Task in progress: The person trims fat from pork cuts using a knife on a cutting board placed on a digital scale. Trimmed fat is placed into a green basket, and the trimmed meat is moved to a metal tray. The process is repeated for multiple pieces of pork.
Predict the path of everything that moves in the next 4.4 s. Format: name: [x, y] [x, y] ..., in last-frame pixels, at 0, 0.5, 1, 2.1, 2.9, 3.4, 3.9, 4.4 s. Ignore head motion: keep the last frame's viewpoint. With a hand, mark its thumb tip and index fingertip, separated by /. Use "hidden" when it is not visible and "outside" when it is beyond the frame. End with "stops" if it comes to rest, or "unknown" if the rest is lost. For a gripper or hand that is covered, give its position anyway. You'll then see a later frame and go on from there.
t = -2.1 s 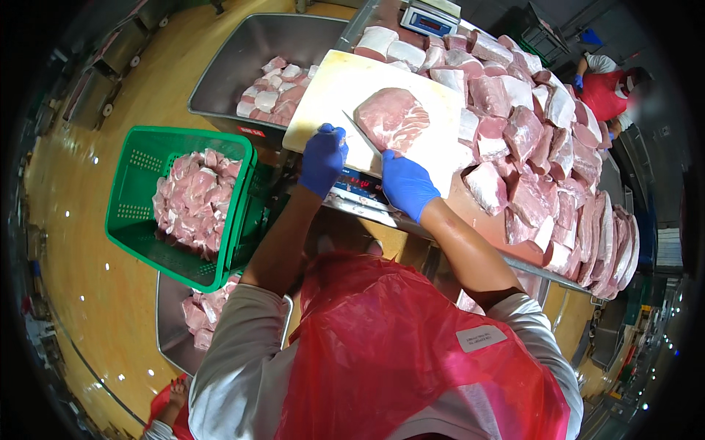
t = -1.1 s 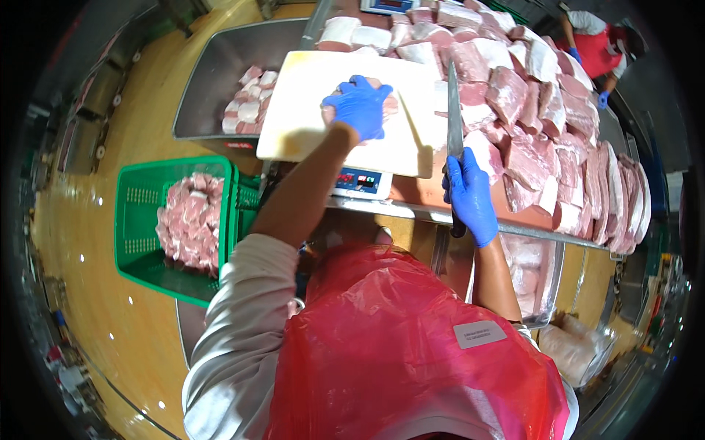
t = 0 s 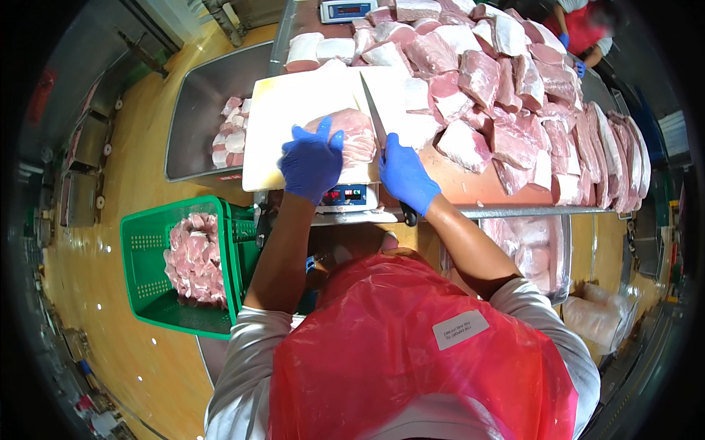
black-handled knife: [383, 143] [376, 135] [371, 136] [443, 168] [418, 100] [406, 127] [362, 142] [439, 176]
rounded marbled pork cut: [342, 137] [336, 137] [334, 132] [315, 127] [315, 127] [313, 129] [316, 156] [187, 96]
left hand: [341, 136]/[331, 120] [354, 146]/[343, 119] [357, 145]/[346, 119] [379, 138]/[378, 131] [211, 153]/[208, 142] [287, 118]/[281, 113] [320, 153]/[305, 133] [262, 73]/[258, 64]
right hand: [381, 150]/[388, 146] [379, 159]/[386, 147] [371, 159]/[377, 148] [439, 180]/[446, 181] [413, 95]/[406, 100] [400, 122]/[393, 125] [356, 130]/[352, 140] [435, 184]/[419, 181]

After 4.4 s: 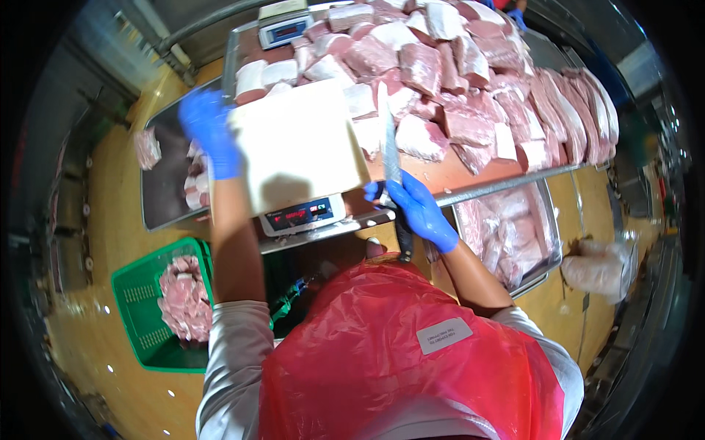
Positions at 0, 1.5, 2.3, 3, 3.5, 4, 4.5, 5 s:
black-handled knife: [392, 174] [336, 131] [351, 163] [352, 170] [313, 175] [377, 112] [308, 171] [273, 176]
pork loin cut with white fat cap: [421, 137] [284, 158] [281, 151] [277, 151] [277, 151] [277, 151] [278, 153] [269, 162]
small pork trimming: hidden hidden hidden [291, 190] [298, 197] [179, 294] hidden hidden
left hand: [211, 113]/[207, 104] [256, 178]/[240, 158] [244, 167]/[239, 154] [294, 202]/[287, 198] [304, 214]/[295, 213] [192, 287]/[181, 281] [247, 148]/[243, 132] [274, 191]/[268, 187]
right hand: [389, 183]/[374, 183] [330, 131]/[320, 129] [346, 177]/[345, 178] [362, 173]/[363, 163] [326, 173]/[323, 168] [379, 124]/[381, 123] [308, 172]/[307, 178] [285, 188]/[288, 178]

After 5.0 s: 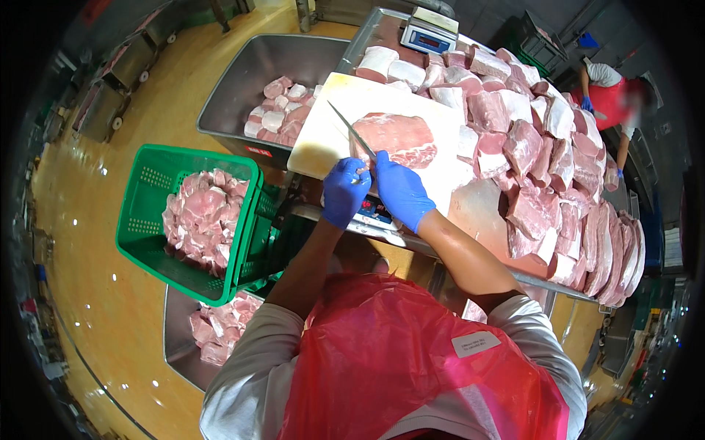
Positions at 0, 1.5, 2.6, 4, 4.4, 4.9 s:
black-handled knife: [374, 158] [400, 206] [425, 249] [461, 140] [423, 194] [379, 163]
pork loin cut with white fat cap: [394, 141] [394, 141] [394, 141] [404, 155] [380, 137] [380, 134]
thin pork slice: [359, 157] [344, 190] hidden hidden hidden hidden
left hand: [364, 171]/[362, 165] [335, 204]/[333, 200] [356, 167]/[348, 163] [361, 177]/[345, 142] [344, 130]/[352, 113] [364, 169]/[362, 162]
right hand: [378, 175]/[385, 168] [414, 222]/[411, 213] [428, 259]/[431, 253] [451, 141]/[453, 143] [421, 195]/[417, 201] [386, 177]/[388, 172]

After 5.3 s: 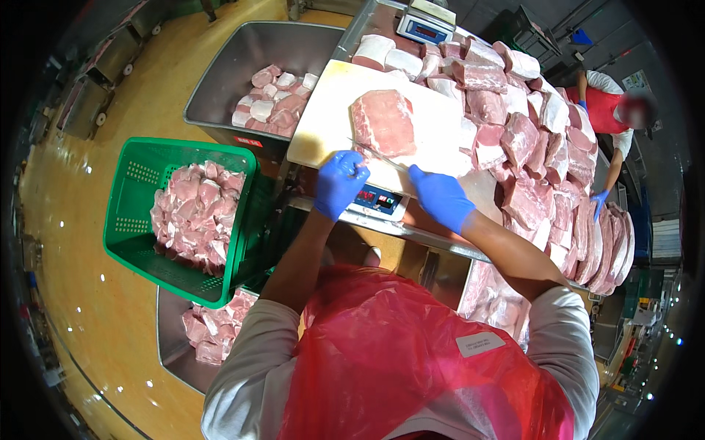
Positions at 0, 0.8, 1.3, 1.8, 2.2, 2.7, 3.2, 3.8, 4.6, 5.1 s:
black-handled knife: [408, 170] [475, 184] [446, 174] [384, 135] [451, 212] [428, 148] [380, 128] [451, 194] [405, 173] [443, 192]
pork loin cut with white fat cap: [383, 123] [383, 123] [398, 124] [394, 122] [394, 122] [394, 122] [397, 120] [404, 130] stops
small pork trimming: hidden hidden hidden [365, 129] [326, 143] [193, 192] hidden hidden hidden hidden
left hand: [362, 165]/[360, 161] [264, 140]/[256, 120] [383, 144]/[389, 100] [374, 147]/[367, 148] [327, 142]/[322, 147] [198, 182]/[197, 183] [361, 134]/[360, 123] [374, 149]/[365, 146] [349, 145]/[342, 148] [327, 160]/[320, 149]
right hand: [417, 186]/[413, 176] [468, 193]/[469, 197] [441, 184]/[446, 188] [386, 149]/[392, 144] [452, 222]/[455, 213] [422, 160]/[429, 154] [380, 141]/[387, 136] [450, 206]/[455, 201] [411, 192]/[413, 182] [452, 206]/[453, 199]

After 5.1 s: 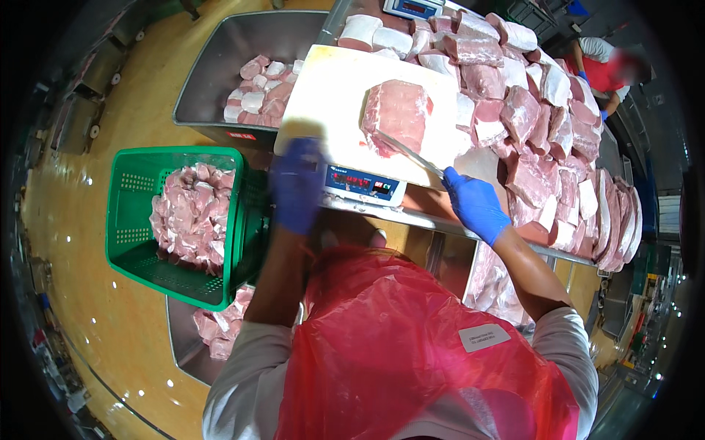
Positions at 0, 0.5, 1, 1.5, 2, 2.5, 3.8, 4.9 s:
black-handled knife: [441, 175] [376, 138] [462, 169] [447, 163] [375, 133] [438, 156] [477, 149] [418, 125]
pork loin cut with white fat cap: [395, 117] [395, 117] [395, 117] [381, 105] [385, 108] [385, 108] [385, 108] [374, 116]
left hand: [314, 153]/[306, 142] [374, 148]/[369, 148] [270, 130]/[262, 123] [357, 127]/[358, 106] [357, 132]/[352, 138] [384, 156]/[379, 142] [270, 89]/[260, 71] [352, 124]/[359, 108]
right hand: [450, 189]/[451, 181] [391, 154]/[395, 150] [460, 180]/[463, 182] [441, 178]/[447, 172] [389, 150]/[388, 140] [446, 174]/[448, 167] [472, 160]/[472, 164] [416, 123]/[408, 125]

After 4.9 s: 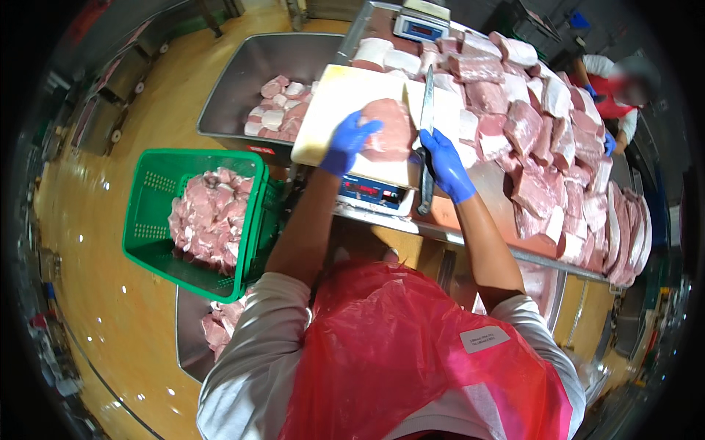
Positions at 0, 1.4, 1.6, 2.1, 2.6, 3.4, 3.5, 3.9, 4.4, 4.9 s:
black-handled knife: [426, 137] [521, 295] [533, 262] [509, 225] [396, 165] [432, 178] [432, 177] [440, 181] [451, 141] [405, 165]
rectangular pork loin cut: [523, 126] [515, 131] [518, 149] [410, 131] [392, 125] [392, 125] [392, 125] [392, 125] [392, 125] [405, 125]
small pork trimming: hidden hidden hidden hidden [363, 149] [386, 169] [385, 169] [333, 147] hidden hidden
left hand: [368, 135]/[374, 121] [519, 145]/[507, 122] [518, 147]/[509, 136] [397, 124]/[405, 123] [366, 155]/[360, 144] [398, 183]/[393, 168] [398, 183]/[393, 169] [325, 162]/[322, 160] [345, 125]/[358, 110] [375, 155]/[378, 147]
right hand: [424, 135]/[418, 138] [519, 295]/[512, 294] [528, 264]/[523, 262] [505, 228]/[499, 234] [402, 183]/[404, 174] [449, 193]/[442, 183] [444, 189]/[438, 179] [450, 192]/[444, 182] [444, 139]/[441, 145] [404, 172]/[407, 174]

